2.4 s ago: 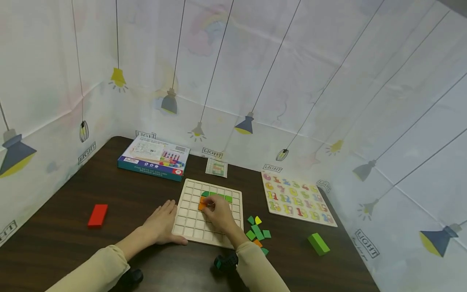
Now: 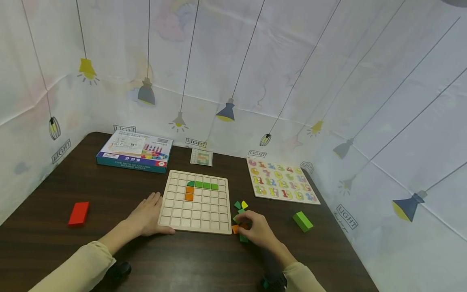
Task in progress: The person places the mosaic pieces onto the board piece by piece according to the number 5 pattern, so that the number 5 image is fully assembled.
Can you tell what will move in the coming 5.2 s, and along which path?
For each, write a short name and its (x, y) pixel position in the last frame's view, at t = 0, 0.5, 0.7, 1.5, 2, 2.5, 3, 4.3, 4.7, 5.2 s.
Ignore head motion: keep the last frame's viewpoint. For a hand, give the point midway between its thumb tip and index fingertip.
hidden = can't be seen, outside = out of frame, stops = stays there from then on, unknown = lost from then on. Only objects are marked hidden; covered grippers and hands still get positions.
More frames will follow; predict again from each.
orange square tile: (235, 230) (235, 229) (235, 229) (227, 213) (214, 205) (204, 199) (198, 198) stops
right hand: (244, 221) (242, 225) (241, 224) (235, 207) (222, 200) (213, 194) (207, 193) (231, 200) (242, 209) (253, 216)

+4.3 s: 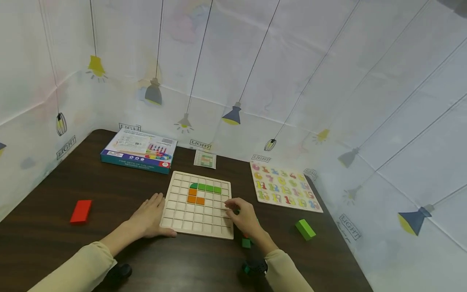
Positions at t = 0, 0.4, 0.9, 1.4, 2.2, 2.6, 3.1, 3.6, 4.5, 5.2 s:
orange square tile: hidden hidden (245, 233) (245, 233) (243, 229) (241, 225) (226, 212) (215, 204) (208, 202) (209, 202)
right hand: (234, 205) (244, 214) (256, 222) (254, 227) (249, 225) (248, 221) (235, 206) (224, 199) (216, 197) (222, 196)

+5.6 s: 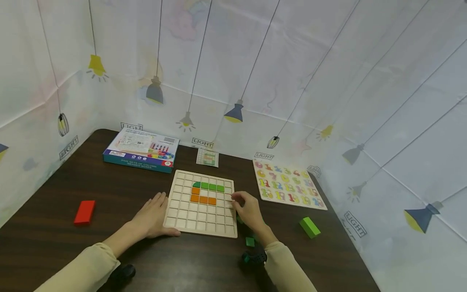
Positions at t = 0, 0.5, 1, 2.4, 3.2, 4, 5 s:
yellow quarter-circle tile: (250, 208) (250, 208) (250, 209) (237, 201) (220, 203) stops
right hand: (240, 197) (257, 199) (257, 203) (245, 197) (227, 197) (232, 196) (256, 202)

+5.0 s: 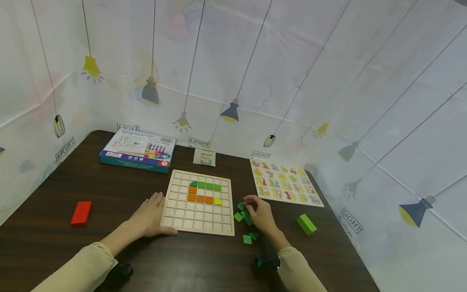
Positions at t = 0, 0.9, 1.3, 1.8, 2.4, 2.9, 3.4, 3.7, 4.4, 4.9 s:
green square tile: (244, 214) (244, 214) (246, 212) (235, 209) (219, 208) stops
right hand: (253, 200) (252, 208) (253, 207) (242, 203) (227, 203) (225, 203) (226, 203) (234, 203) (263, 208) (268, 212)

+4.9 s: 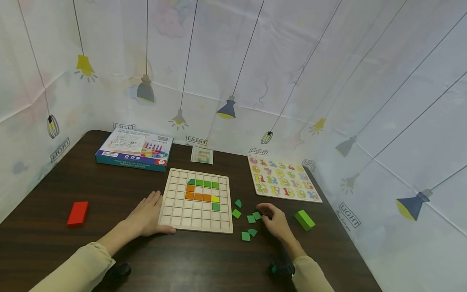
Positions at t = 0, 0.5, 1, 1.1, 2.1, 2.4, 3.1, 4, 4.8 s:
green square tile: (257, 216) (256, 215) (257, 214) (257, 214) (225, 212) (217, 214) stops
right hand: (267, 209) (264, 210) (266, 207) (266, 206) (233, 205) (226, 207) (226, 207) (248, 196) (249, 200)

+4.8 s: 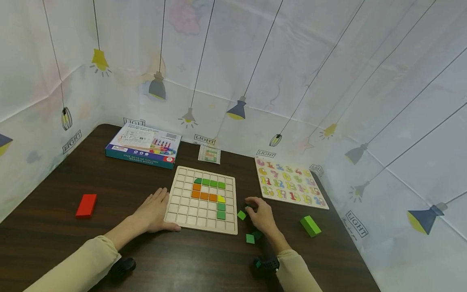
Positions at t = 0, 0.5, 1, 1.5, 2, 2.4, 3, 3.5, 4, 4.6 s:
green quarter-circle tile: (246, 207) (246, 208) (239, 210) (225, 219) (220, 223) stops
right hand: (254, 202) (253, 203) (247, 205) (233, 214) (229, 218) (228, 218) (237, 211) (256, 209) (265, 214) (264, 216)

